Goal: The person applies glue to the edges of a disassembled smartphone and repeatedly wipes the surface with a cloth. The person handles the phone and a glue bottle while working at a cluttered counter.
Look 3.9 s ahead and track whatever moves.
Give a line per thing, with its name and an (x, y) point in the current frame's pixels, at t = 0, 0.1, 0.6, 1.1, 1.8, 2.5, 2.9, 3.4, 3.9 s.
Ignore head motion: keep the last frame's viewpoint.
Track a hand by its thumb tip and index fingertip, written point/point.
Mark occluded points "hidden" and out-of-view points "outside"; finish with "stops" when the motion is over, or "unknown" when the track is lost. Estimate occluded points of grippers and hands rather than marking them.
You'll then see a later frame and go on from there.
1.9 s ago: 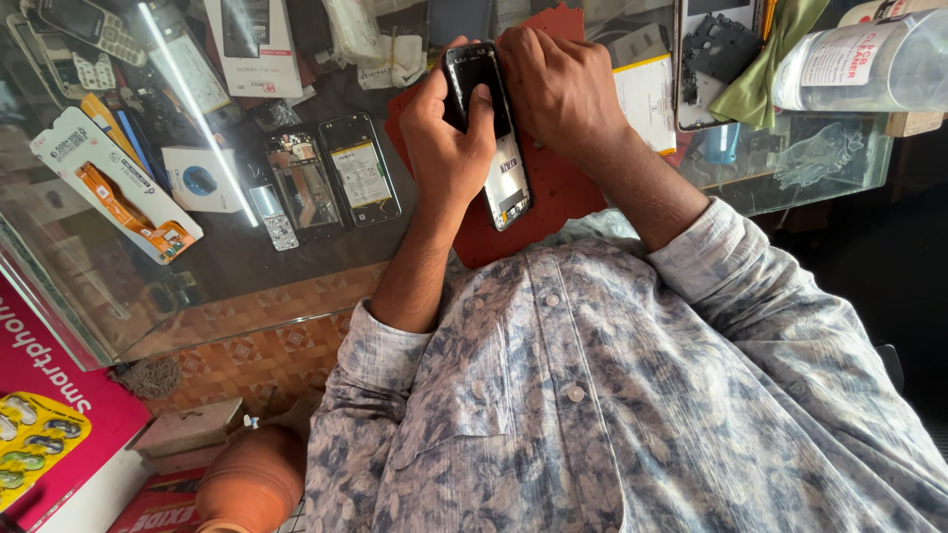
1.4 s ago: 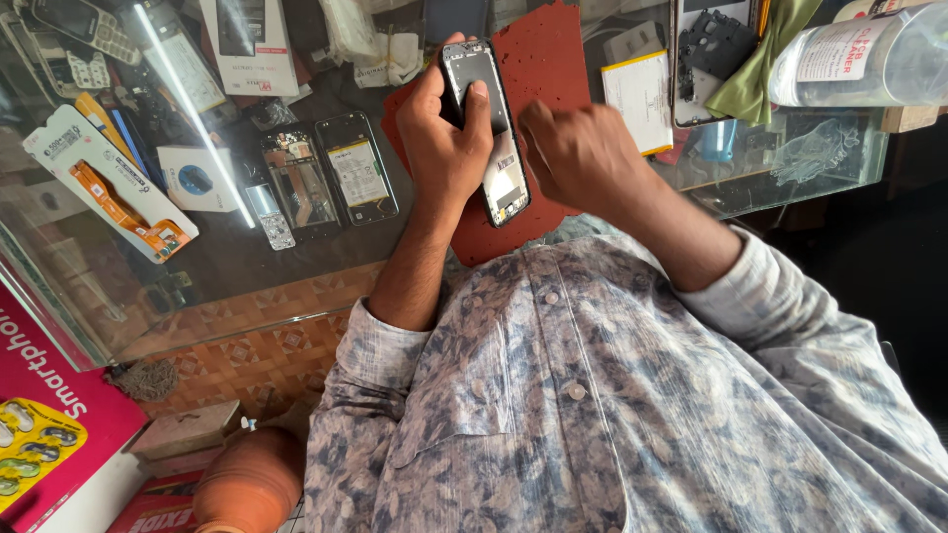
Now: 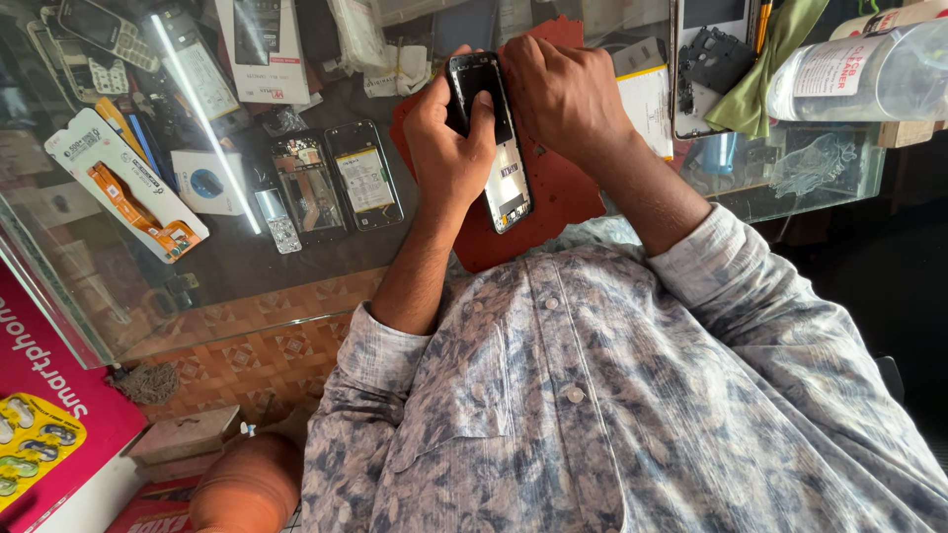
right hand: (503, 67)/(516, 56) (508, 78)/(521, 63) (548, 206)/(561, 205) (522, 77)/(531, 73) (513, 65)/(521, 56) (533, 137)/(542, 132) (555, 206)/(561, 202) (510, 65)/(516, 59) (512, 67)/(517, 61)

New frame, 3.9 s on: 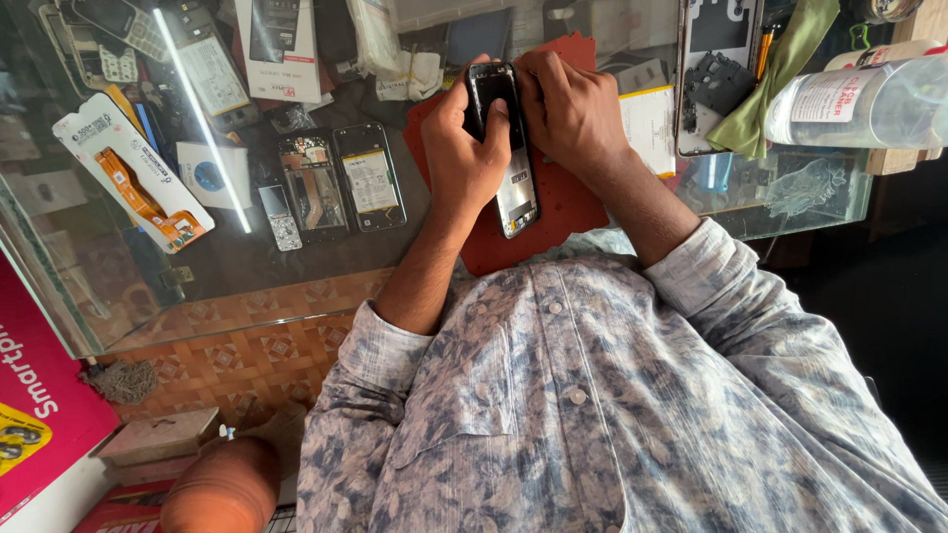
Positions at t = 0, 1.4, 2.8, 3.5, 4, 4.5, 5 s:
disassembled smartphone frame: (504, 150) (503, 144) (486, 135) (511, 190) (517, 188) (519, 182) (499, 173)
left hand: (498, 103)/(488, 59) (494, 103)/(485, 59) (470, 110)/(444, 60) (511, 183)/(471, 170) (515, 177)/(480, 171) (526, 168)/(478, 159) (498, 158)/(450, 139)
right hand: (523, 73)/(529, 68) (574, 152)/(576, 151) (538, 162)/(539, 150) (560, 193)/(562, 180) (547, 231)/(553, 219) (537, 232)/(553, 214) (554, 170)/(566, 165)

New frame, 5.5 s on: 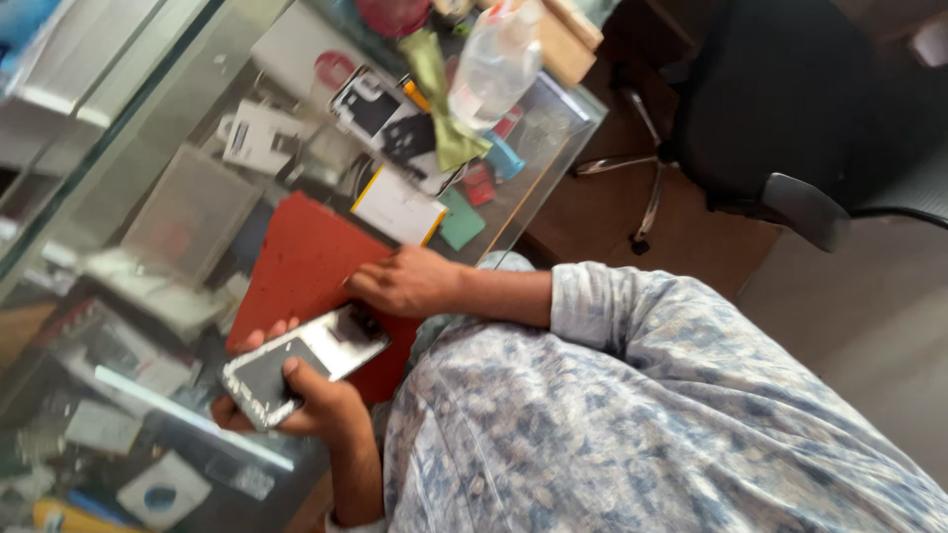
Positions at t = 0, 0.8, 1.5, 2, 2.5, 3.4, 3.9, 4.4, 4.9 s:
disassembled smartphone frame: (307, 363) (301, 367) (318, 374) (317, 371) (315, 374) (312, 374) (262, 334) (318, 324) (322, 330)
small thin metal scraping tool: hidden hidden hidden hidden hidden hidden (329, 300) (330, 272) (286, 277)
left hand: (296, 359)/(241, 353) (298, 357)/(233, 385) (320, 365)/(273, 398) (319, 361)/(273, 393) (319, 363)/(272, 397) (314, 362)/(255, 395) (253, 329)/(184, 329) (279, 291)/(263, 286) (281, 294)/(269, 292)
right hand: (368, 297)/(358, 284) (364, 299)/(362, 295) (375, 307)/(374, 301) (374, 303)/(376, 296) (388, 324)/(387, 317) (387, 331)/(381, 322) (339, 302)/(341, 294) (327, 275)/(323, 267) (287, 277)/(285, 268)

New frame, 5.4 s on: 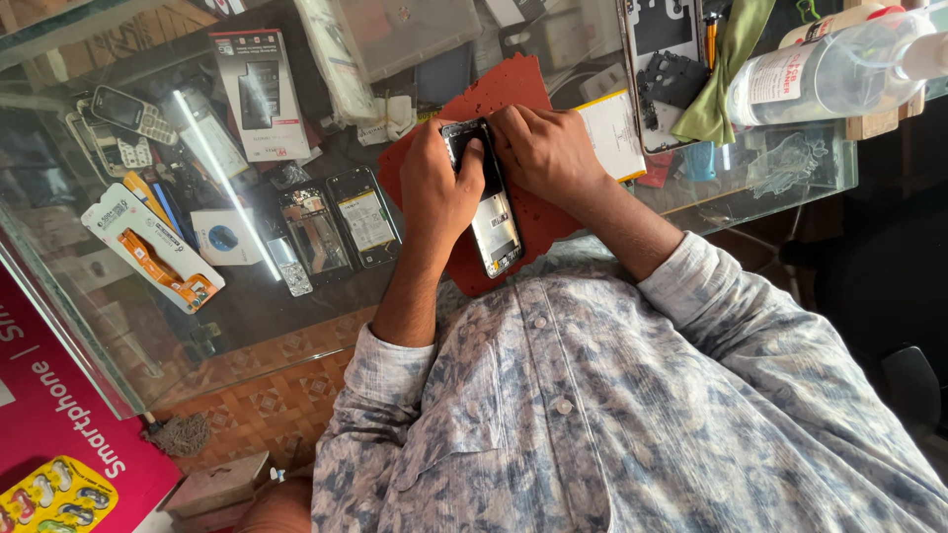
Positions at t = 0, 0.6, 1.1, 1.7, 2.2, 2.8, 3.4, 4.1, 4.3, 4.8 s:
disassembled smartphone frame: (483, 197) (487, 192) (485, 194) (477, 194) (475, 195) (478, 200) (472, 197) (450, 170) (452, 173) (471, 201)
left hand: (476, 141)/(463, 133) (478, 136)/(465, 129) (479, 140)/(458, 125) (476, 150)/(444, 137) (472, 146)/(442, 130) (467, 144)/(445, 134) (460, 144)/(442, 135) (429, 124)/(415, 123) (439, 133)/(421, 129) (469, 147)/(447, 130)
right hand: (493, 133)/(501, 125) (521, 215)/(538, 212) (553, 255)/(554, 242) (543, 217)/(550, 197) (533, 185)/(548, 174) (484, 128)/(492, 120) (481, 135)/(488, 126) (518, 221)/(520, 210) (521, 230)/(523, 219) (524, 176)/(528, 159)

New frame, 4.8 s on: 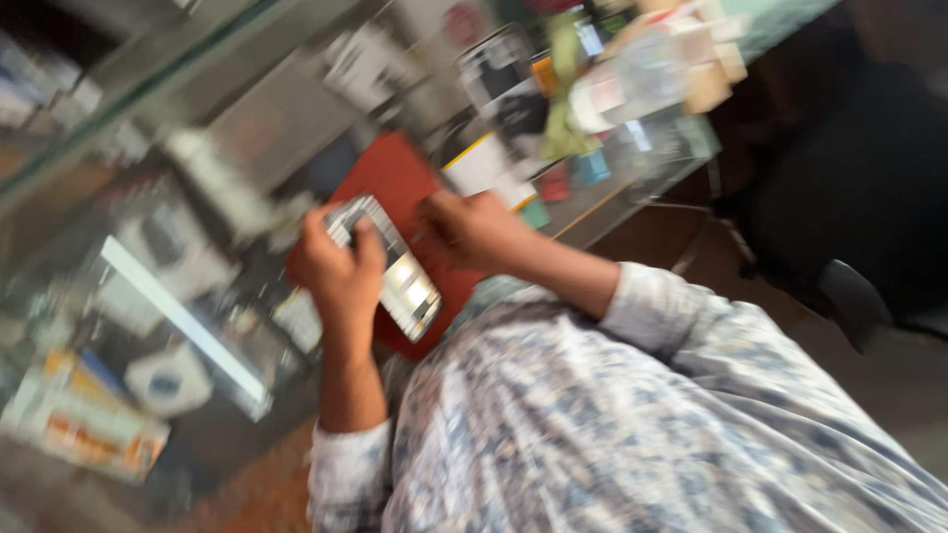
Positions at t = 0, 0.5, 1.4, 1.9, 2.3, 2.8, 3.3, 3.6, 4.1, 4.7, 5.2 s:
right hand: (427, 230)/(424, 215) (388, 198)/(389, 182) (378, 199)/(378, 191) (379, 199)/(382, 192) (380, 200)/(380, 193) (413, 257)/(421, 246) (463, 304)/(460, 295) (452, 300)/(451, 289) (386, 188)/(384, 185) (374, 195)/(378, 189) (383, 209)/(383, 200)

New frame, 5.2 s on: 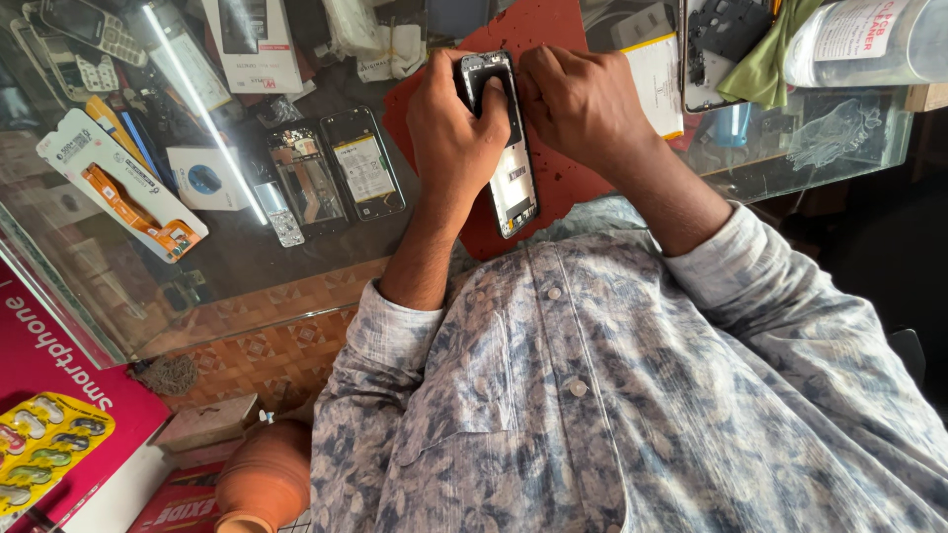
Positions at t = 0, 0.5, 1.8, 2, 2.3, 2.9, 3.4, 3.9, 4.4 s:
disassembled smartphone frame: (499, 144) (503, 144) (454, 153) (452, 156) (455, 156) (470, 158) (460, 124) (491, 142) (491, 140)
small thin metal scraping tool: hidden hidden (543, 117) (538, 119) (532, 120) (542, 177) (587, 113) (499, 63) (499, 63)
left hand: (494, 80)/(479, 69) (496, 82)/(483, 70) (428, 152)/(387, 153) (424, 153)/(386, 155) (424, 151)/(385, 154) (454, 166)/(417, 167) (466, 192)/(405, 167) (501, 177)/(445, 113) (503, 175)/(450, 111)
right hand: (524, 84)/(531, 72) (549, 180)/(560, 179) (537, 114)/(545, 109) (532, 116)/(536, 117) (530, 116)/(536, 120) (538, 187)/(543, 176) (569, 111)/(581, 105) (504, 65)/(506, 54) (500, 65)/(503, 57)

